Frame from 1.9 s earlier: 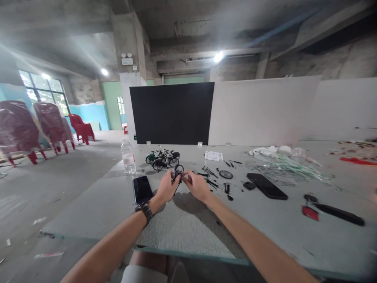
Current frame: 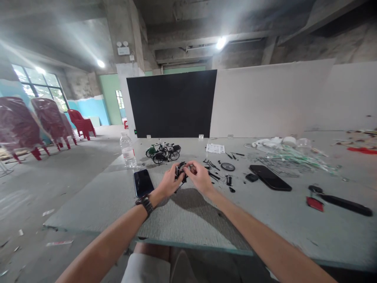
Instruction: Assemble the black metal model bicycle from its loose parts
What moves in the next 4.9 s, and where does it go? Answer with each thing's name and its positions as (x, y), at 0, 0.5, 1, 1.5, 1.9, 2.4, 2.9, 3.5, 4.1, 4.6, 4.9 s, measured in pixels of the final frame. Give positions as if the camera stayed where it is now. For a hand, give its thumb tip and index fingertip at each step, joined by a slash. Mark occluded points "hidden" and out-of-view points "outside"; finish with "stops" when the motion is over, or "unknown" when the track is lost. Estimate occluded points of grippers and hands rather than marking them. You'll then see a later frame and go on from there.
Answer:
partly assembled black model bicycle: (182, 171) (182, 172) (182, 171) (181, 172) (182, 171) (182, 166) (183, 168) (183, 162) (183, 167) (184, 171) (184, 171)
left hand: (183, 173)/(182, 165) (182, 170)/(183, 162) (181, 170)/(183, 162) (181, 169)/(183, 161) (181, 170)/(184, 162) (179, 167)/(174, 156) (181, 165)/(181, 171) (177, 165)/(176, 165) (181, 167)/(179, 170) (185, 171)/(185, 168) (182, 169)/(184, 163)
right hand: (184, 167)/(186, 169) (184, 166)/(186, 170) (184, 167)/(185, 169) (183, 167)/(184, 169) (183, 167)/(185, 169) (184, 168)/(187, 167) (183, 173)/(184, 173) (187, 168)/(190, 167) (182, 175)/(181, 173) (185, 171)/(184, 173) (185, 170)/(185, 173)

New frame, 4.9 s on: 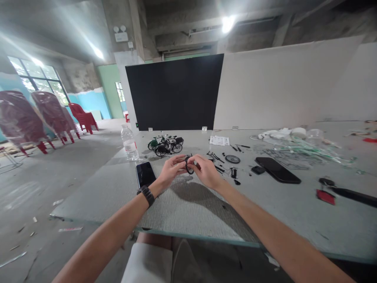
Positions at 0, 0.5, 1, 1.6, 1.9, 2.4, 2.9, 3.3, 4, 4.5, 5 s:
partly assembled black model bicycle: (188, 164) (188, 164) (189, 165) (190, 165) (189, 165) (188, 167) (188, 160) (188, 153) (188, 155) (188, 156) (186, 158)
left hand: (187, 162)/(188, 156) (187, 164)/(188, 159) (187, 164)/(188, 159) (188, 164)/(188, 159) (188, 164)/(187, 160) (187, 163)/(187, 161) (182, 157)/(181, 157) (183, 160)/(175, 155) (186, 163)/(181, 157) (187, 164)/(184, 158) (188, 164)/(191, 157)
right hand: (189, 163)/(189, 166) (188, 163)/(189, 165) (189, 162)/(188, 164) (190, 162)/(188, 163) (190, 162)/(188, 164) (188, 163)/(187, 164) (185, 167)/(186, 158) (188, 162)/(194, 156) (192, 157)/(192, 149) (191, 161)/(189, 149) (190, 162)/(188, 157)

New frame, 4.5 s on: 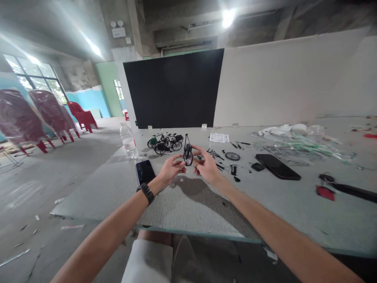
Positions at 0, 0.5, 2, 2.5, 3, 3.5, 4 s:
partly assembled black model bicycle: (188, 153) (186, 156) (183, 163) (184, 164) (183, 163) (180, 162) (178, 163)
left hand: (186, 162)/(184, 156) (188, 162)/(190, 155) (192, 166)/(187, 166) (192, 170)/(190, 167) (189, 162)/(187, 163) (178, 153)/(178, 163) (181, 159)/(176, 166)
right hand: (191, 159)/(189, 146) (189, 159)/(188, 154) (190, 155)/(187, 159) (190, 157)/(190, 162) (193, 152)/(190, 157) (198, 156)/(194, 157) (216, 158)/(212, 157)

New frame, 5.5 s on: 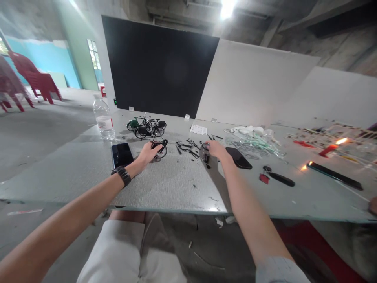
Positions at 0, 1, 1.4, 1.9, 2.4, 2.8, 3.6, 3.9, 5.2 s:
partly assembled black model bicycle: (159, 147) (159, 147) (158, 146) (157, 141) (157, 139) (156, 138) (157, 139) (158, 140) (159, 142)
left hand: (164, 146)/(162, 148) (163, 144)/(162, 147) (162, 143)/(161, 146) (161, 139)/(159, 141) (158, 136)/(155, 139) (157, 135)/(155, 139) (159, 136)/(157, 139) (159, 137)/(157, 139) (163, 140)/(159, 141)
right hand: (208, 147)/(205, 144) (184, 139)/(189, 136) (188, 136)/(190, 136) (176, 140)/(172, 140) (171, 143)/(164, 140) (172, 142)/(166, 139) (170, 144)/(163, 142) (169, 145)/(163, 143) (166, 146)/(164, 147)

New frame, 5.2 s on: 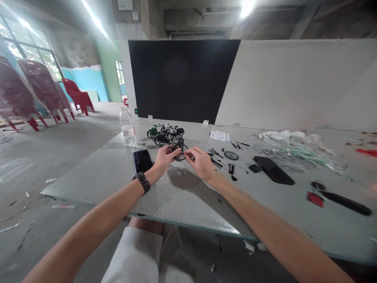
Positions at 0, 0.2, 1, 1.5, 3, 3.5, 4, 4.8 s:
right hand: (185, 154)/(183, 155) (184, 154)/(183, 156) (183, 153)/(187, 146) (189, 154)/(185, 145) (189, 153)/(186, 143) (193, 150)/(187, 143) (216, 157)/(215, 158) (199, 156)/(196, 154)

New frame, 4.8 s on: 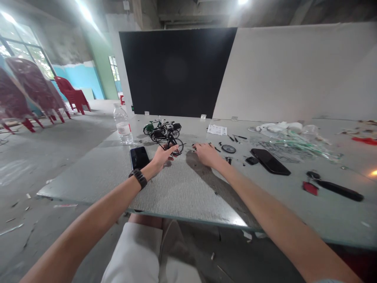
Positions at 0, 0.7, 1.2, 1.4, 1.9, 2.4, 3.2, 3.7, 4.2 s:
right hand: (197, 150)/(193, 149) (202, 141)/(197, 141) (198, 143)/(194, 142) (197, 143)/(193, 143) (197, 143)/(194, 143) (199, 144)/(194, 143) (199, 143)/(194, 142) (199, 141)/(195, 141) (197, 139)/(195, 140)

